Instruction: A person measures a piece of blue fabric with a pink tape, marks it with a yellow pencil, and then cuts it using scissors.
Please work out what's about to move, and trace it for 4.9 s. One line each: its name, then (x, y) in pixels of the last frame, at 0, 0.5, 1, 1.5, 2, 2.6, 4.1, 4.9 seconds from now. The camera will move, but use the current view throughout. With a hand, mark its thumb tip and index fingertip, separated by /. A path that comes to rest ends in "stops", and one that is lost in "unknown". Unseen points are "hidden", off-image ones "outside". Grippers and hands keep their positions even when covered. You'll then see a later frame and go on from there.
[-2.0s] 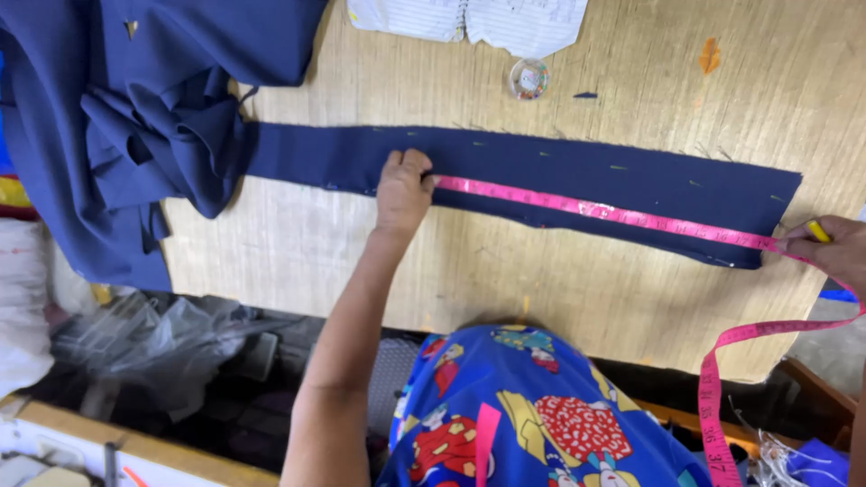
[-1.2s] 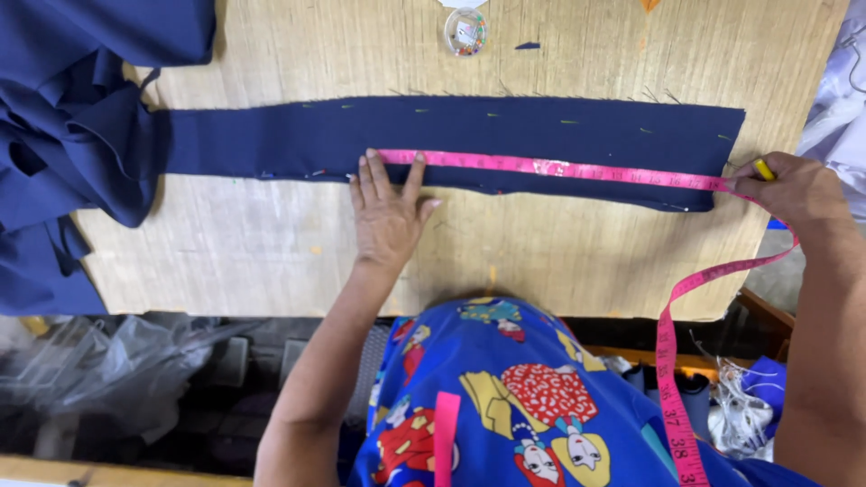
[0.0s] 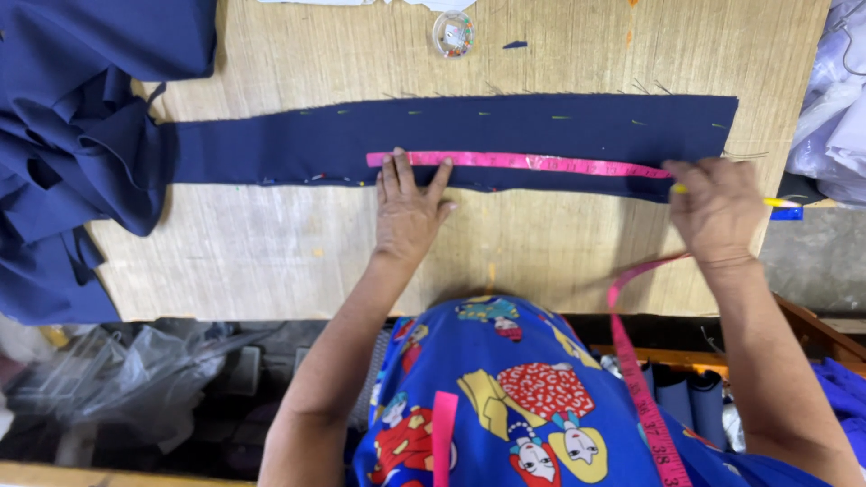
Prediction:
pink measuring tape: (616, 168) (594, 166) (590, 167) (589, 168) (589, 168) (586, 167) (642, 174) (647, 173)
yellow pencil: (751, 199) (675, 218) (679, 213) (681, 212) (666, 186) (673, 177) (764, 174) (772, 172)
right hand: (686, 185)/(669, 165) (632, 200)/(616, 175) (619, 194)/(610, 171) (627, 195)/(612, 170) (619, 171)/(630, 161) (624, 169)/(637, 169) (740, 177)/(745, 173) (748, 179)/(751, 175)

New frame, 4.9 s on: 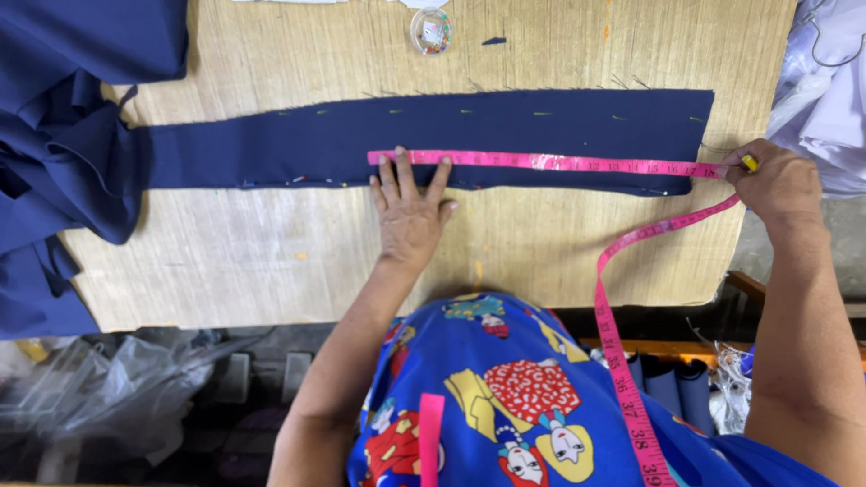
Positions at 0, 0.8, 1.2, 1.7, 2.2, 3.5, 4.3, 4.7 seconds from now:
pink measuring tape: (629, 166) (630, 166) (605, 171) (561, 175) (538, 182) (561, 177) (578, 171) (586, 171)
yellow pencil: (750, 162) (751, 162) (773, 140) (411, 172) (374, 181) (369, 170) (670, 170) (731, 196)
left hand: (456, 204)/(447, 159) (455, 205)/(447, 159) (452, 206)/(443, 159) (452, 205)/(435, 163) (438, 207)/(427, 173) (441, 204)/(427, 171) (452, 209)/(439, 162) (449, 209)/(438, 163)
right hand: (727, 170)/(730, 166) (724, 169)/(730, 164) (753, 138)/(748, 139) (403, 175)/(403, 167) (368, 180)/(362, 173) (365, 172)/(356, 168) (631, 175)/(663, 158) (709, 196)/(725, 193)

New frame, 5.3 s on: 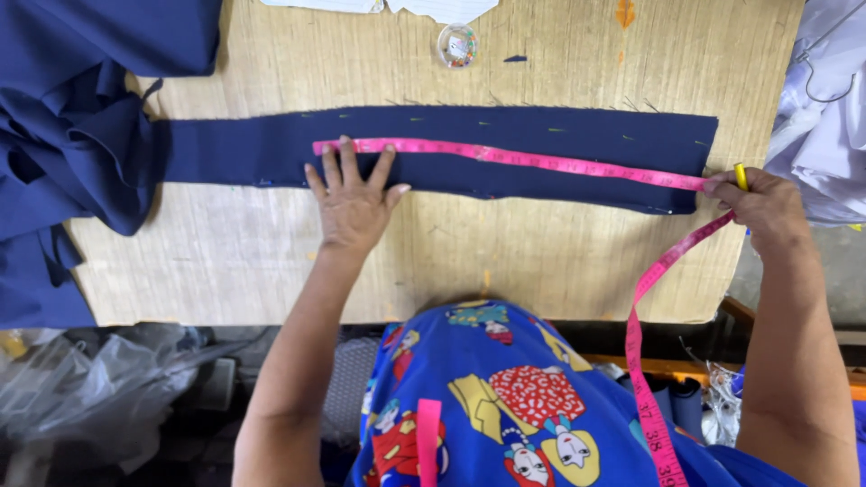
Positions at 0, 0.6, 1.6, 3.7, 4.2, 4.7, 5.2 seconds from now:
pink measuring tape: (609, 170) (606, 174) (564, 190) hidden (547, 338) stops
yellow pencil: (741, 177) (734, 178) (708, 184) hidden (685, 184) (650, 152) (614, 259)
left hand: (408, 187)/(392, 145) (395, 192)/(384, 151) (329, 195)/(313, 162) (342, 185)/(297, 152) (326, 168)/(272, 149) (330, 163)/(284, 135) (454, 189)/(423, 138)
right hand: (707, 190)/(708, 181) (705, 190)/(707, 184) (680, 190)/(680, 189) unknown

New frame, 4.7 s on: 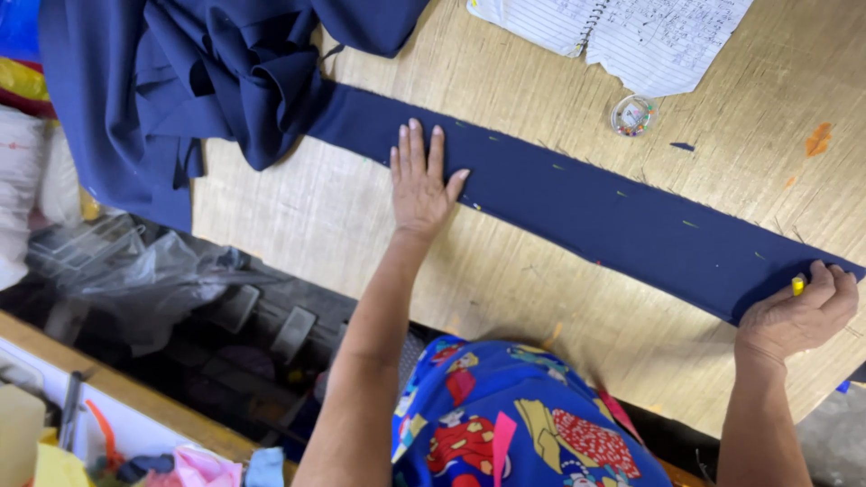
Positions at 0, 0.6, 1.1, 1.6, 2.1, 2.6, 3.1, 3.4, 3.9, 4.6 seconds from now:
pink measuring tape: (616, 410) (616, 410) (601, 411) (588, 411) (603, 331) (618, 331) (570, 295) (619, 313) (724, 302) (726, 280)
yellow pencil: (798, 284) (698, 363) (612, 399) (637, 415) (694, 390) (734, 411) (621, 327) (705, 364) (858, 370) (829, 325)
left hand: (466, 170)/(436, 130) (578, 241)/(570, 182) (605, 248)/(606, 191) (599, 312)/(645, 251) (553, 310)/(566, 306) (516, 273)/(507, 272) (533, 282)/(531, 276) (511, 246)/(516, 246) (549, 222)/(541, 217) (551, 210)/(538, 204)
right hand: (806, 277)/(821, 262) (684, 363)/(679, 355) (581, 405)/(582, 401) (608, 412)/(607, 406) (660, 393)/(642, 386) (731, 409)/(722, 400) (597, 329)/(585, 327) (675, 366)/(658, 357) (813, 355)/(806, 351) (786, 320)/(791, 329)

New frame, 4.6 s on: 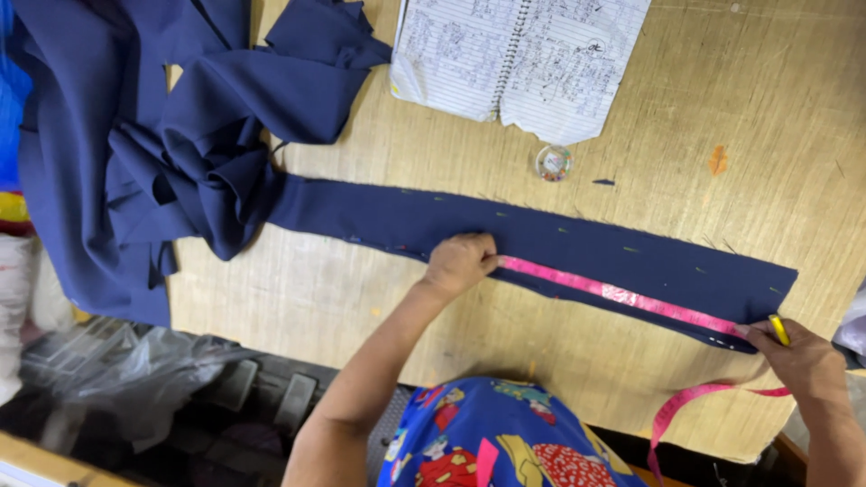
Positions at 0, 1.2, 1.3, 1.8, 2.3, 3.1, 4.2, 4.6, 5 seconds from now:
left hand: (501, 262)/(489, 257) (495, 258)/(485, 253) (495, 258)/(486, 252) (488, 194)/(477, 194) (439, 121)/(419, 83) (480, 263)/(470, 248) (468, 249)/(462, 243) (470, 252)/(466, 246) (462, 244)/(467, 243)
right hand: (741, 331)/(748, 339) (743, 327)/(746, 326) (741, 328)/(748, 330) (746, 329)/(746, 333) (743, 328)/(750, 332) (740, 331)/(747, 335) (741, 328)/(739, 324) stops

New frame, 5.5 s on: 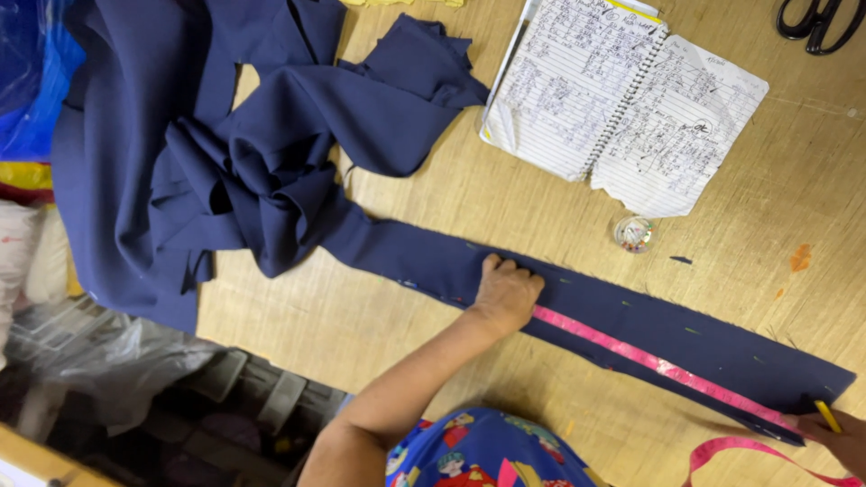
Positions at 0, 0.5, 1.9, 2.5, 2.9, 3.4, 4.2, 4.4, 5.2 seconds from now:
pink measuring tape: (710, 390) (712, 391) (716, 392) (725, 393) (732, 398) (742, 407) (718, 399) (717, 410) (676, 412)
yellow pencil: (828, 417) (828, 418) (828, 418) (826, 419) (831, 423) (842, 440) (837, 437) (845, 447) (644, 453)
navy blue fabric strip: (582, 302) (582, 302) (582, 302) (582, 302) (582, 302) (582, 302) (582, 302) (582, 302) (597, 321)
left hand: (527, 297)/(532, 298) (529, 297)/(532, 299) (529, 299)/(530, 298) (546, 312)/(546, 305) (592, 384)/(602, 346) (590, 381)/(597, 342) (590, 388)/(587, 343) (557, 353)/(544, 316) (449, 289)/(437, 287)
right hand: (785, 416)/(786, 419) (789, 418)/(788, 419) (792, 421)/(789, 417) (786, 416)/(802, 425) (792, 418)/(801, 422) (813, 435)/(812, 434) (803, 424)/(796, 416) (800, 443)/(782, 430) (615, 448)/(607, 433)

